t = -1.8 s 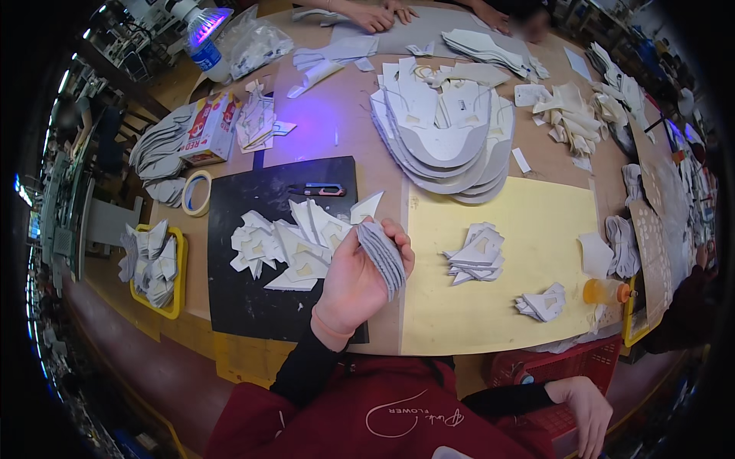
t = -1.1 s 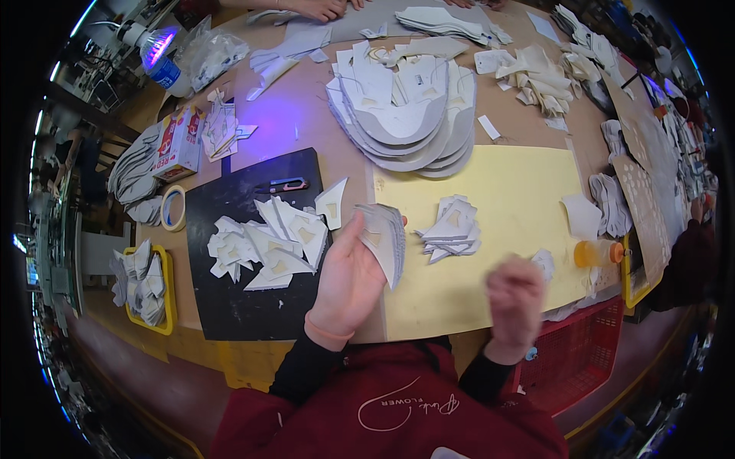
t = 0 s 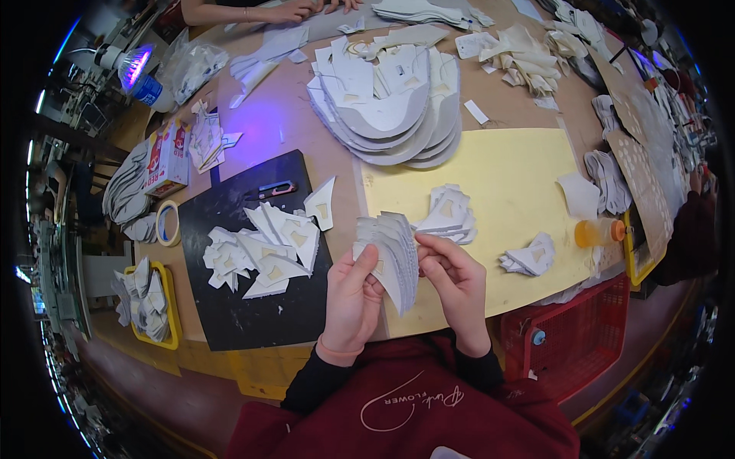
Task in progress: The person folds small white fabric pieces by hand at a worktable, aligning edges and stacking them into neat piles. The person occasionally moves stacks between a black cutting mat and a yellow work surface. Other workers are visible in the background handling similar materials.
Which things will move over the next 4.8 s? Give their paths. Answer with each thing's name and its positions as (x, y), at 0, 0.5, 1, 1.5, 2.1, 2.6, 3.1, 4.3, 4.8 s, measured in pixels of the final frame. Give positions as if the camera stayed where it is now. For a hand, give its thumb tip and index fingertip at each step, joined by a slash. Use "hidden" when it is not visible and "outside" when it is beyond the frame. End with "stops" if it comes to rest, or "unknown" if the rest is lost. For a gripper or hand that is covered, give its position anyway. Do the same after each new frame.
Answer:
small stack of white-grey fabric pieces: (392, 257) (393, 262) (401, 277) (383, 275) (383, 263) (407, 268) (406, 280) (400, 271) (402, 274)
white fabric piece with cutout: hidden hidden (420, 252) (495, 250) (530, 251) stops
left hand: (361, 245)/(383, 237) (355, 249)/(383, 238) (374, 258)/(395, 251) (356, 255)/(376, 248) (359, 247)/(377, 237) (380, 252)/(401, 245) (381, 266)/(398, 259) (374, 252)/(396, 246) (375, 253)/(393, 245)
right hand: (422, 262)/(416, 235) (419, 269)/(412, 242) (430, 253)/(423, 228) (507, 257)/(506, 240) (545, 263)/(547, 255) (501, 268)/(506, 247) (435, 259)/(427, 242) (424, 264)/(418, 247) (443, 262)/(429, 252)

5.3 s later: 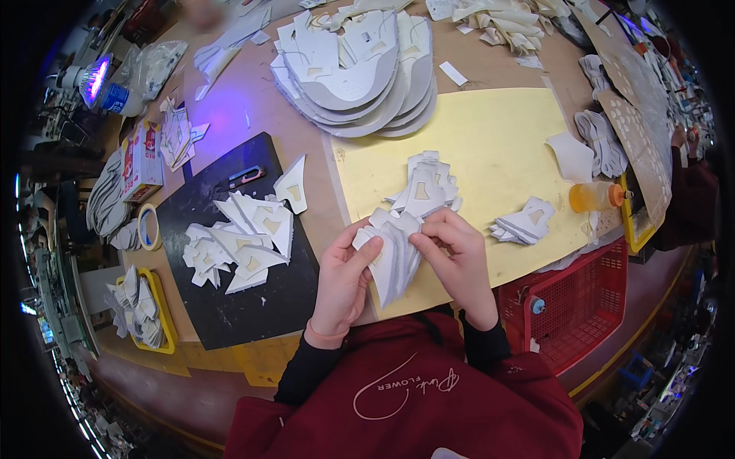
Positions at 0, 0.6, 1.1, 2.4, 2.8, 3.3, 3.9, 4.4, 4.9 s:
small stack of white-grey fabric pieces: (392, 252) (380, 246) (380, 247) (424, 202) stops
pointed white fabric piece: (292, 186) (292, 186) (292, 186) (292, 186) (292, 186) (292, 186) (279, 176) (330, 270) (315, 305)
left hand: (375, 238)/(375, 217) (361, 233)/(354, 215) (361, 234)/(364, 216) (406, 195)/(394, 171) (256, 231)/(248, 216) (223, 241)/(214, 229) (268, 268)/(247, 257) (271, 271)/(253, 260) (274, 282)/(263, 254)
right hand: (414, 241)/(415, 238) (400, 254)/(402, 249) (401, 254)/(404, 250) (525, 216)/(562, 199) (534, 188)/(560, 167) (342, 207)/(342, 157) (308, 193)/(291, 177) (357, 267)/(334, 262) (336, 298)/(307, 266)

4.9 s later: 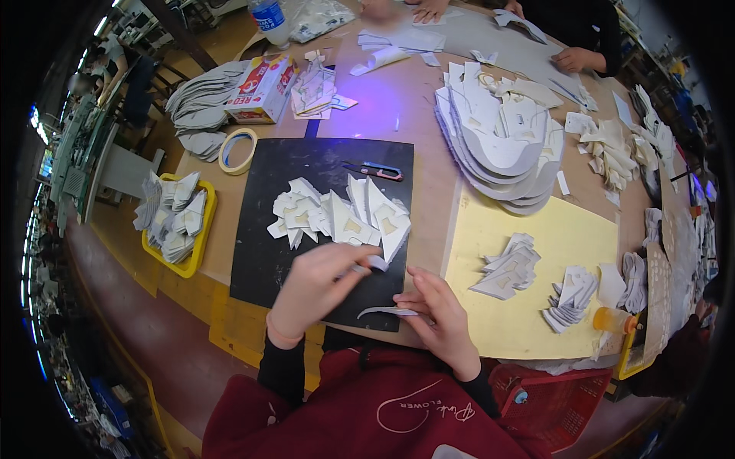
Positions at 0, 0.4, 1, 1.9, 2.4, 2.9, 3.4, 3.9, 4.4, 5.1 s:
large bunch of white-grey fabric pieces: (342, 216) (342, 216) (342, 216) (378, 286) (397, 298) (394, 297) (377, 286) (382, 299) (387, 290) (375, 294)
pointed white fabric piece: (388, 311) (409, 292) (402, 297) hidden hidden hidden hidden hidden hidden hidden
left hand: (363, 274)/(372, 245) (343, 266)/(337, 254) (345, 241)/(352, 230) (379, 232)/(389, 209) (412, 277)/(428, 259) (366, 221)/(375, 204) (362, 269)/(363, 260) (352, 215)/(338, 189) (386, 251)/(386, 237) (336, 223)/(312, 201)
right hand: (403, 313)/(407, 276) (421, 294)/(422, 282) (417, 298)/(416, 288) (399, 295)/(395, 278) (412, 299)/(407, 287) (414, 305)/(409, 285) (395, 296)/(390, 279) (402, 306)/(396, 282) (411, 297)/(410, 276) (396, 306)/(391, 284)

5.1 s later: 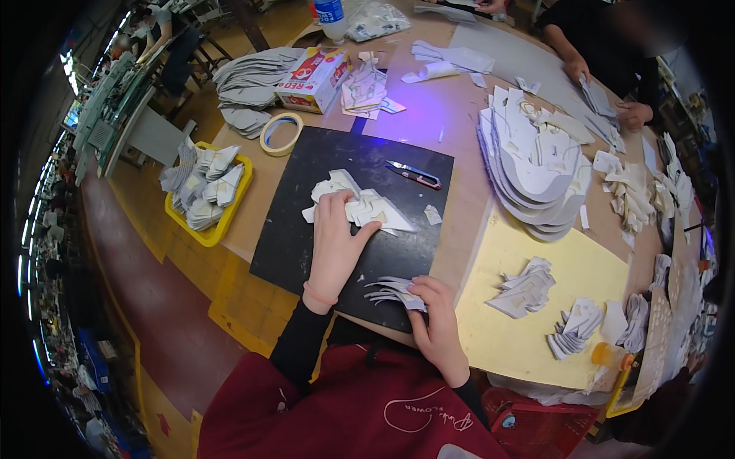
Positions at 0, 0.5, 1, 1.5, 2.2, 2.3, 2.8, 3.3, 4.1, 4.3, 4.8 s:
large bunch of white-grey fabric pieces: (397, 293) (414, 293) (417, 288) (411, 278) (406, 272) (407, 273) (403, 261) (380, 268) (378, 272) (379, 276) (385, 278)
left hand: (369, 219)/(350, 193) (414, 294)/(426, 266) (405, 295)/(423, 261) (397, 290)/(415, 252) (404, 283)/(409, 241) (404, 284)/(409, 240) (402, 283)/(402, 222) (353, 248)/(352, 193) (351, 215)/(336, 193) (360, 229)/(358, 207) (391, 254)/(404, 240)
right hand: (413, 308)/(414, 286) (416, 304)/(410, 291) (408, 300)/(442, 255) (406, 294)/(452, 249) (418, 285)/(464, 241) (407, 287)/(454, 241) (386, 298)/(436, 242) (389, 290)/(390, 256) (387, 292)/(387, 261) (385, 298)/(387, 264) (389, 300)/(386, 269)

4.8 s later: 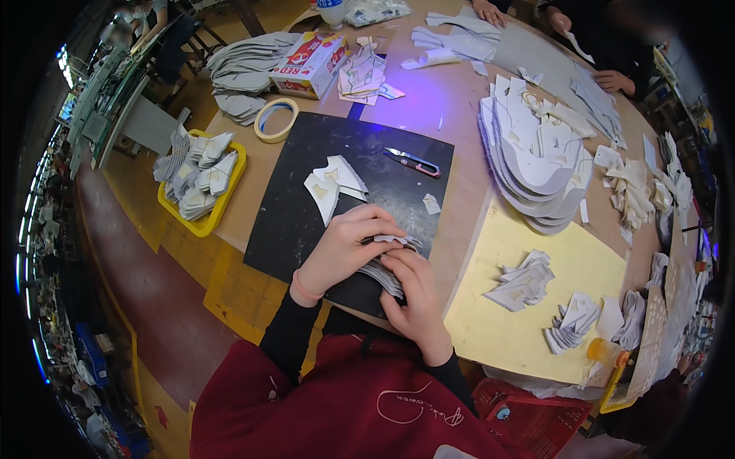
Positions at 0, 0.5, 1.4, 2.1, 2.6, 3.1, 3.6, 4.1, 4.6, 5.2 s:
large bunch of white-grey fabric pieces: (382, 269) (387, 256) (390, 258) (374, 265) (373, 267) (385, 273) (403, 265) (411, 261) (405, 256) (410, 234)
left hand: (389, 244)/(402, 230) (377, 225)/(389, 219) (383, 234)/(398, 218) (319, 190)/(299, 177) (340, 170)/(312, 161) (401, 224)/(406, 195) (390, 294)/(413, 233) (416, 282)/(421, 219) (404, 273)/(414, 219) (405, 214)/(421, 197)
right hand: (386, 291)/(384, 259) (398, 278)/(407, 248) (396, 277)/(405, 248) (377, 286)/(391, 249) (377, 286)/(389, 251) (390, 295)/(399, 256) (386, 287)/(430, 234) (426, 278)/(459, 234) (419, 271)/(454, 233) (466, 269)/(496, 231)

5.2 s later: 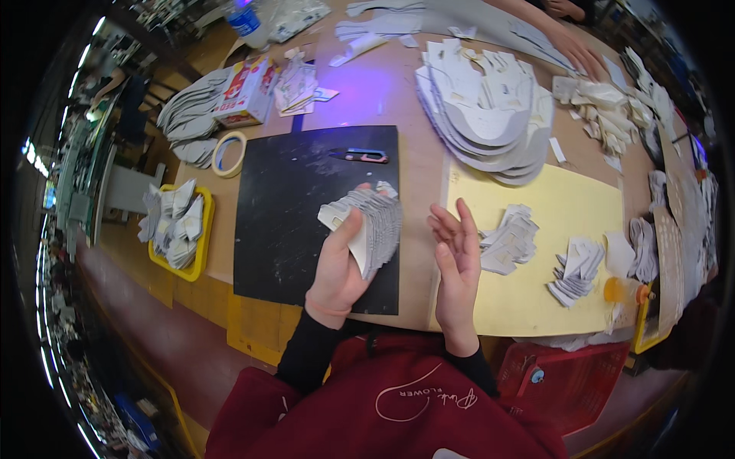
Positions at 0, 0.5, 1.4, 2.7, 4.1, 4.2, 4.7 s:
large bunch of white-grey fabric pieces: (370, 226) (470, 233) (453, 237) (451, 249) (435, 245) (440, 246) (455, 253)
white fabric piece with cutout: hidden hidden (473, 237) (492, 240) (493, 258) (493, 258) hidden
left hand: (356, 208)/(373, 187) (430, 206)/(469, 199) (426, 195)/(466, 202) (439, 205)/(476, 210) (418, 200)/(455, 214) (424, 202)/(459, 216) (445, 210)/(473, 220)
right hand: (434, 246)/(460, 198) (451, 258)/(506, 210) (489, 248)/(495, 227) (524, 238)/(530, 224) (598, 268)/(604, 261) (604, 269)/(610, 262) (512, 243)/(515, 221)

